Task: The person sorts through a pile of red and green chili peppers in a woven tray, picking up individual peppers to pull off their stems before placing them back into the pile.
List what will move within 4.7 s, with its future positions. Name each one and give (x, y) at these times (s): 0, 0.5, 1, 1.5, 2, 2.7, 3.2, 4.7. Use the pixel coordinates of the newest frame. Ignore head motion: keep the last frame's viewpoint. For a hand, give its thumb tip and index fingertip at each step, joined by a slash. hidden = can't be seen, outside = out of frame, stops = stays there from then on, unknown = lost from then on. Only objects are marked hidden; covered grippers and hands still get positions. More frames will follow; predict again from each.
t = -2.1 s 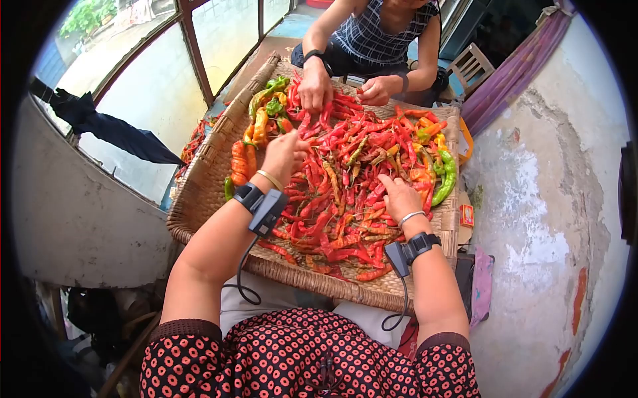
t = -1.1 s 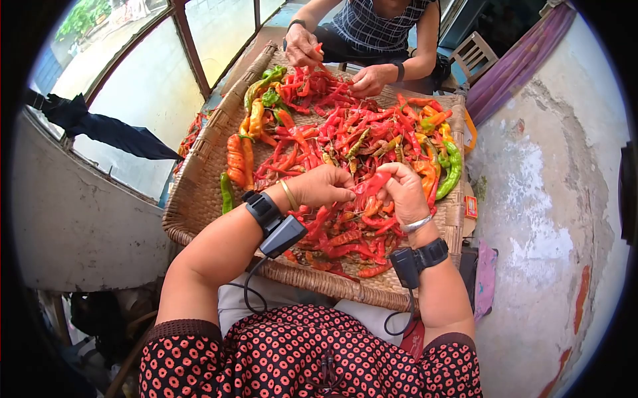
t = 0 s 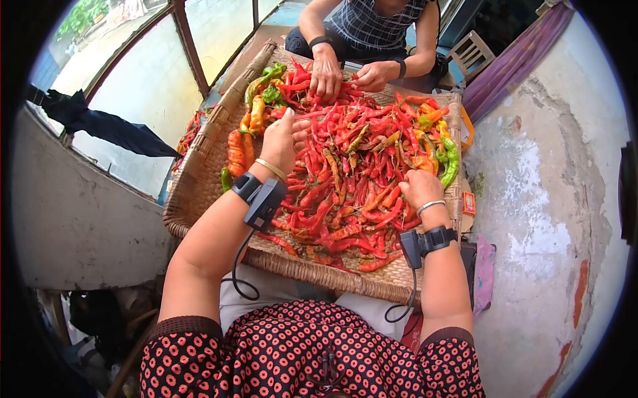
small red chili pepper: hidden (368, 198) (331, 139) hidden hidden hidden hidden hidden
orange-red chili pepper: (377, 215) hidden hidden hidden (377, 201) (316, 106) (316, 114) hidden
left hand: (294, 110)/(301, 118) (362, 191)/(363, 189) (321, 124)/(327, 136) (358, 186)/(360, 186) (361, 200)/(365, 189) (317, 119)/(322, 127) (365, 192)/(365, 192) (362, 189)/(363, 188)
right hand: (401, 183)/(409, 182) (374, 189)/(376, 189) (399, 194)/(395, 188) (397, 190)/(395, 188) (383, 202)/(386, 199) (388, 215)/(392, 209) (364, 204)/(364, 204) (362, 199)/(362, 201)

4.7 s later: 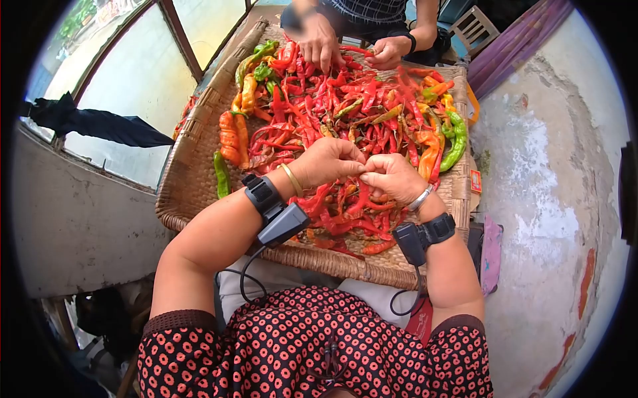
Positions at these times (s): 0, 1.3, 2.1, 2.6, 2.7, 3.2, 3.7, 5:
large orange pepper: (429, 153) (358, 154) (250, 97) (237, 118) stops
slender red chili pepper: hidden hidden (366, 180) (357, 141) (323, 93) hidden hidden hidden
left hand: (363, 168)/(364, 167) (368, 174)/(366, 170) (254, 97)/(239, 95) (342, 153)/(338, 156) (315, 101)/(317, 101) (297, 130)/(300, 116) (326, 161)/(321, 158) (369, 188)/(361, 196)
right hand: (363, 178)/(364, 181) (366, 161)/(368, 139) (379, 156)/(375, 142) (385, 144)/(381, 135) (385, 145)/(380, 137) (389, 168)/(391, 156) (369, 175)/(379, 168) (374, 152)/(380, 134)

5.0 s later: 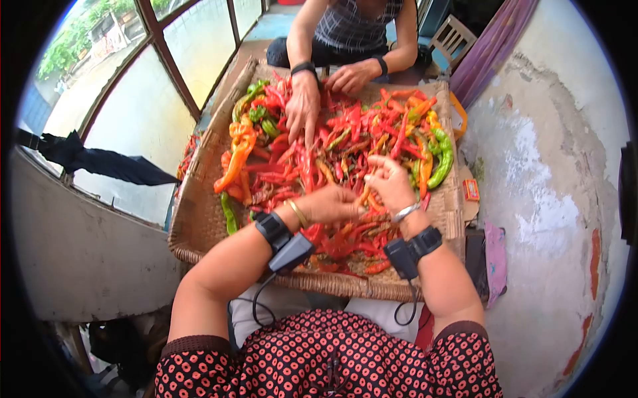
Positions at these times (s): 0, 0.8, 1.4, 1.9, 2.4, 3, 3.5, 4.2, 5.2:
thin orange-red chili pepper: (364, 196) (324, 117) hidden hidden hidden hidden hidden hidden hidden
thin orange chili pepper: hidden hidden (357, 192) (318, 125) (320, 120) (320, 120) hidden hidden hidden
left hand: (363, 211)/(357, 219) (308, 138)/(308, 131) (346, 198)/(349, 194) (302, 140)/(298, 128) (343, 202)/(345, 195) (342, 203)/(344, 196) (334, 161)/(331, 156) (346, 218)/(357, 210) (328, 155)/(332, 157)
right hand: (364, 177)/(369, 160) (372, 206)/(375, 196) (365, 184)/(359, 186) (388, 174)/(398, 150) (383, 165)/(390, 153) (368, 169)/(374, 164) (344, 198)/(349, 191) (390, 201)/(390, 201) (377, 196)/(375, 181)

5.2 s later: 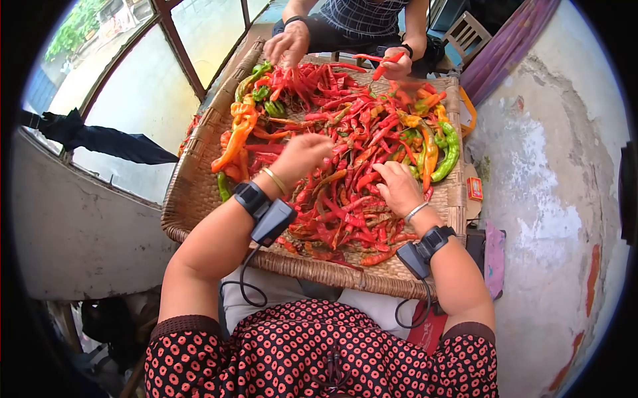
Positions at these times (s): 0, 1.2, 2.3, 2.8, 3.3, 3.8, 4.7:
left hand: (330, 139)/(334, 141) (329, 138)/(333, 139) (338, 147)/(341, 153) (336, 159)/(338, 164) (339, 185)/(332, 179) (363, 226)/(362, 223) (342, 192)/(345, 183)
right hand: (379, 185)/(378, 170) (364, 209)/(366, 200) (376, 203)/(375, 198) (377, 177)/(373, 178) (364, 213)/(368, 207) (386, 189)/(387, 189) (362, 240)/(351, 230)

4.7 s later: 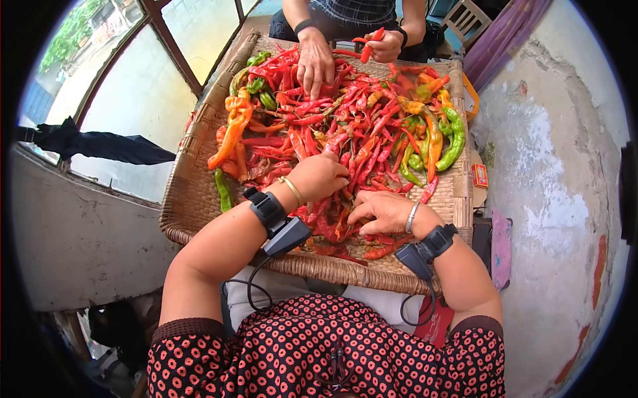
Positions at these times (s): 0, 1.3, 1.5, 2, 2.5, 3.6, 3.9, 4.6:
yellow-brown chili pepper: hidden (367, 220) (366, 220) (362, 184) (283, 89) hidden hidden hidden
yellow-green chili pepper: hidden hidden hidden hidden hidden hidden (360, 208) (330, 119)
left hand: (343, 184)/(346, 174) (350, 187)/(355, 172) (356, 201)/(357, 189) (360, 192)/(354, 188) (303, 103)/(309, 106) (348, 191)/(362, 172) (346, 209)/(360, 201) (342, 132)/(344, 143)
right hand: (365, 233)/(354, 223) (361, 204)/(367, 208) (361, 195)/(363, 202) (363, 188)/(362, 186) (368, 187)/(369, 187) (366, 221)/(372, 213) (370, 215)/(376, 209) (401, 156)/(405, 144)

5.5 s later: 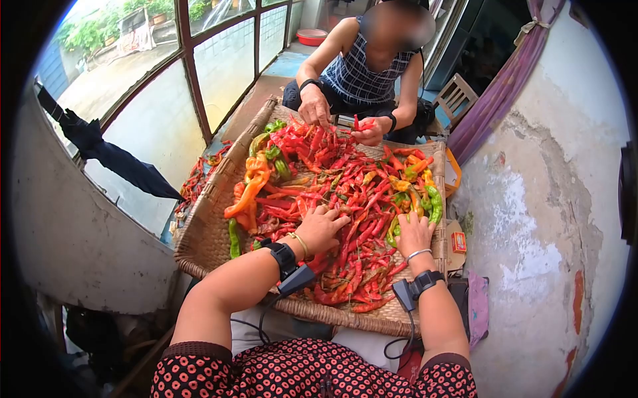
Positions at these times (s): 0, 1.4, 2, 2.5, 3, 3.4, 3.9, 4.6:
short red chili pepper: hidden hidden (373, 237) (337, 205) hidden hidden hidden hidden
plump red chili pepper: hidden hidden hidden hidden (353, 232) (302, 156) hidden hidden
left hand: (336, 241)/(346, 216) (351, 244)/(365, 239) (332, 248)/(336, 239) (334, 222)/(342, 217) (356, 236)/(358, 239) (301, 172)/(304, 170) (355, 242)/(358, 235) (326, 207)/(322, 192)
right hand: (401, 234)/(404, 220) (364, 241)/(358, 228) (380, 244)/(375, 224) (372, 249)/(369, 247) (354, 241)/(354, 247) (355, 243)/(350, 236) (361, 240)/(366, 238) (357, 251)/(359, 239)

